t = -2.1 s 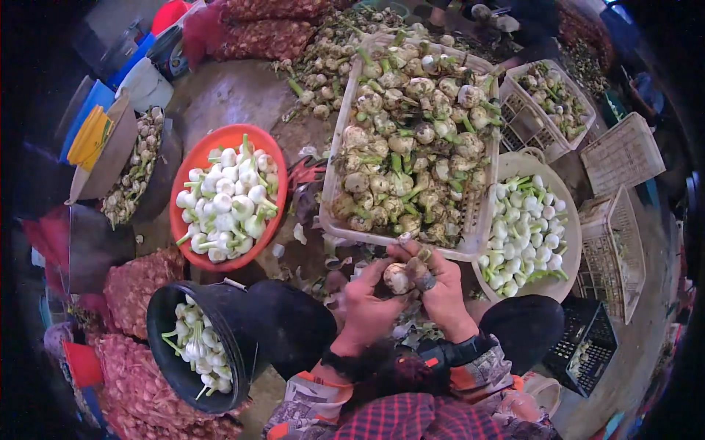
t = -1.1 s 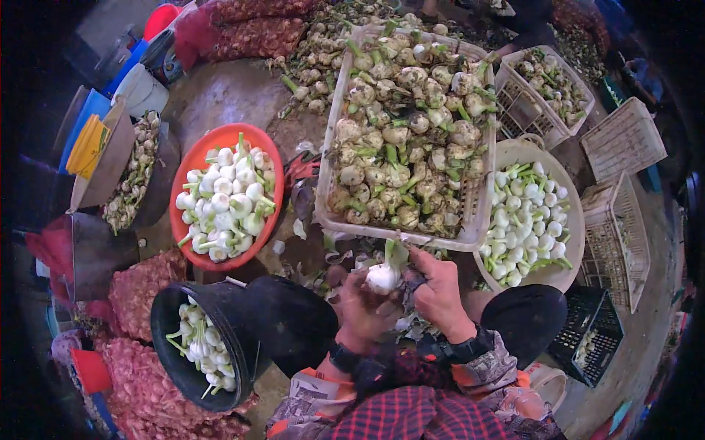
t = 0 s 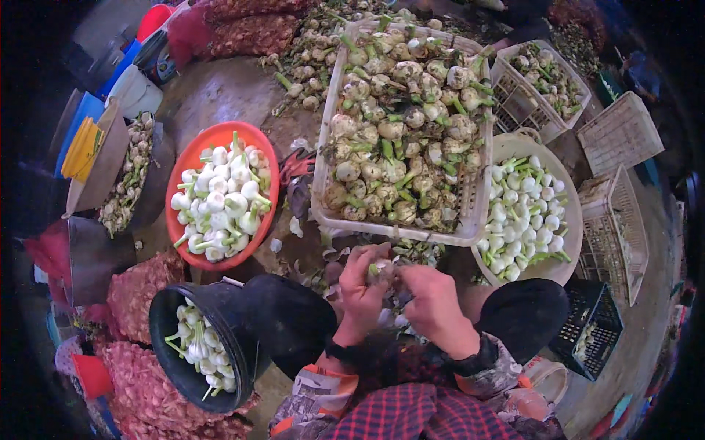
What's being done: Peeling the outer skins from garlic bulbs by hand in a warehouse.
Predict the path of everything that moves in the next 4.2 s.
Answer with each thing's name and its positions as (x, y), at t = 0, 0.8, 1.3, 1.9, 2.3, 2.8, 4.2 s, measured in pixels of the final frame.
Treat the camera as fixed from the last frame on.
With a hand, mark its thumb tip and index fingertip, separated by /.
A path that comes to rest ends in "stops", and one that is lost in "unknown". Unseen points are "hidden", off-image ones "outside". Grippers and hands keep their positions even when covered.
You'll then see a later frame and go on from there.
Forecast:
left hand: (385, 268)/(381, 248) (352, 252)/(372, 243) (371, 260)/(375, 243) (347, 254)/(370, 240) (350, 256)/(376, 232) (370, 273)/(374, 245) (169, 335)/(153, 328)
right hand: (405, 297)/(396, 280) (408, 270)/(407, 257) (403, 286)/(393, 268) (392, 293)/(389, 286) (395, 291)/(385, 279) (401, 298)/(392, 283) (379, 288)/(369, 262)

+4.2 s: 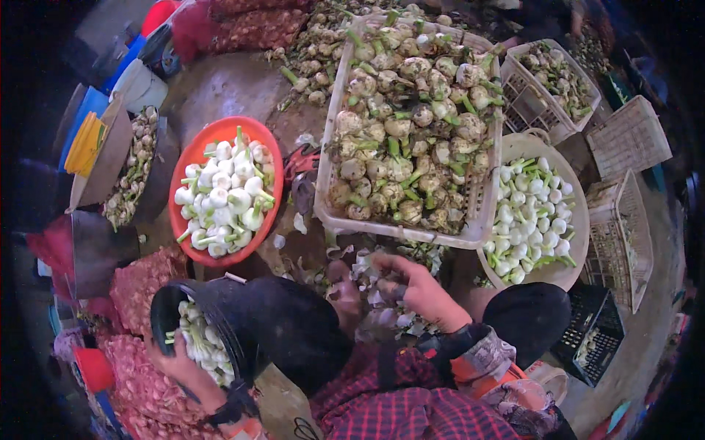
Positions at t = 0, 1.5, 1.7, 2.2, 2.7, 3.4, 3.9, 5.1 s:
garlic bulb: hidden (385, 169) (381, 230) (388, 265) (382, 269) (360, 268) (372, 274) (377, 285)
small paring knife: hidden hidden hidden (409, 265) (417, 257) (426, 250) hidden hidden
left hand: (170, 333)/(154, 325) (388, 263)/(383, 244) (377, 250)/(368, 230) (393, 279)/(382, 249) (374, 276)/(372, 252) (335, 270)/(349, 249) (368, 283)/(369, 252) (349, 284)/(364, 270)
right hand: (382, 291)/(372, 264) (388, 181)/(385, 161) (390, 246)/(378, 211) (420, 285)/(402, 255) (406, 279)/(403, 258) (435, 262)/(435, 249) (398, 288)/(382, 261) (451, 239)/(439, 231)

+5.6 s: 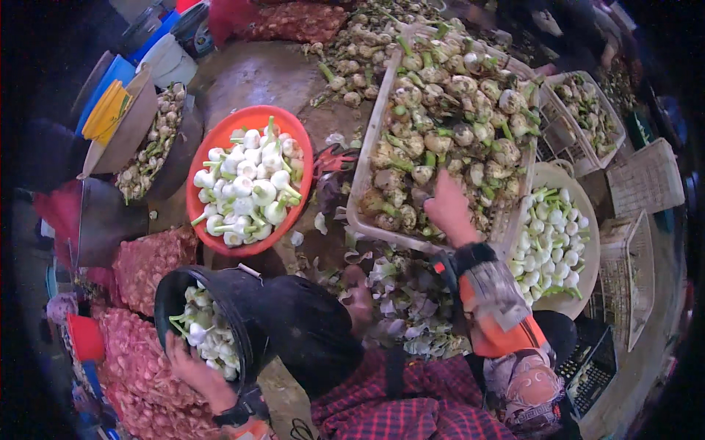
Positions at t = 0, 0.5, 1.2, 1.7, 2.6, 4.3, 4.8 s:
garlic bulb: (424, 196) (421, 278) (393, 301) (408, 287) (401, 290) (377, 269) (375, 280)
left hand: (173, 340)/(171, 326) (427, 294)/(421, 256) (408, 319)/(401, 275) (380, 270)/(398, 267) (389, 281)/(389, 260) (344, 256)/(380, 243) (350, 260)/(373, 252)
right hand: (432, 198)/(438, 174) (449, 270)/(434, 246) (411, 299)/(414, 266) (435, 300)/(435, 274) (417, 309)/(415, 285) (421, 323)/(419, 305) (423, 278)/(413, 264)

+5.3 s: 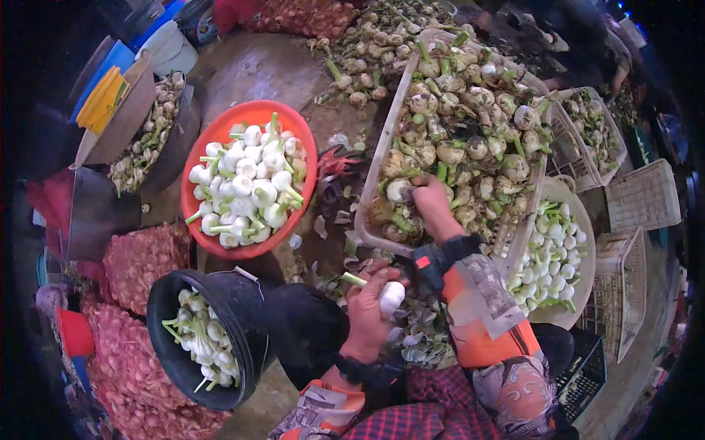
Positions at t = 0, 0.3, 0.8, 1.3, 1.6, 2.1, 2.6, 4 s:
garlic bulb: (391, 296) (404, 316) (411, 335) (400, 342) (403, 339) (407, 334) hidden (526, 297)
garlic bulb: (400, 191) (403, 283) (419, 312) (411, 310) (424, 297) (437, 322) (427, 312) (558, 265)
left hand: (378, 273)/(379, 261) (403, 278)/(403, 262) (425, 319)/(421, 285) (400, 309)/(417, 298) (416, 308)/(409, 291) (415, 328)/(414, 319) (416, 336)/(423, 326) (517, 280)/(522, 257)
right hand: (405, 193)/(407, 184) (417, 297)/(416, 266) (426, 305)/(421, 276) (433, 311)/(433, 279) (431, 324)/(439, 291) (486, 268)/(480, 255) (441, 333)/(440, 312) (431, 274)/(429, 257)

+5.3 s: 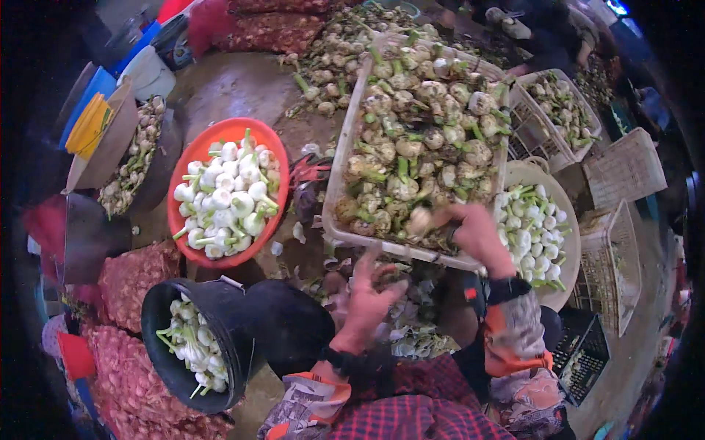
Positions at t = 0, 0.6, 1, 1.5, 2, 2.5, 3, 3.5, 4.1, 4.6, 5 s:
garlic bulb: (420, 222) (393, 302) (385, 307) (393, 293) (382, 311) (392, 285) (387, 294) (387, 288) (375, 303) hidden hidden
left hand: (398, 280)/(390, 259) (395, 311)/(392, 280) (389, 314)/(386, 280) (382, 291)/(382, 277) (361, 281)/(397, 284) (371, 273)/(389, 265) (375, 294)/(383, 266) (391, 303)/(373, 263) (346, 312)/(357, 271) (160, 343)/(154, 334) (393, 280)/(368, 239)
right hand: (452, 230)/(439, 220) (395, 296)/(401, 267) (401, 306)/(403, 265) (410, 313)/(410, 276) (438, 291)/(430, 279) (410, 295)/(411, 288) (408, 322)/(401, 311) (419, 316)/(404, 286) (414, 303)/(408, 291) (417, 237)/(408, 227) (429, 217)/(423, 221)

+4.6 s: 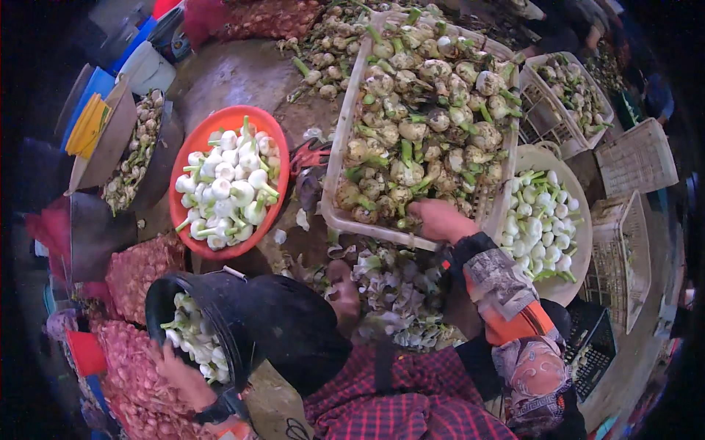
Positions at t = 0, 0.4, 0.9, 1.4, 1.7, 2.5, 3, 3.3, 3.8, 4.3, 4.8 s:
garlic bulb: hidden (416, 222) (393, 275) (387, 282) (390, 279) (381, 301) (386, 308) (389, 300) (371, 293) (368, 283) (579, 265)
small paring knife: hidden hidden (416, 265) (407, 277) (412, 276) (407, 292) hidden hidden hidden hidden hidden
left hand: (162, 343)/(156, 334) (390, 274)/(363, 231) (411, 291)/(391, 251) (367, 275)/(395, 266) (358, 259)/(384, 256) (363, 274)/(367, 244) (380, 291)/(385, 257) (372, 273)/(386, 276) (338, 267)/(376, 263) (343, 258)/(365, 254) (486, 248)/(472, 209)
right hand: (419, 225)/(410, 214) (430, 205)/(424, 209) (417, 256)/(411, 239) (416, 277)/(415, 248) (422, 271)/(420, 252) (414, 307)/(406, 285) (402, 326)/(401, 305) (413, 303)/(408, 291) (431, 307)/(418, 293) (437, 262)/(439, 257) (451, 238)/(446, 216)

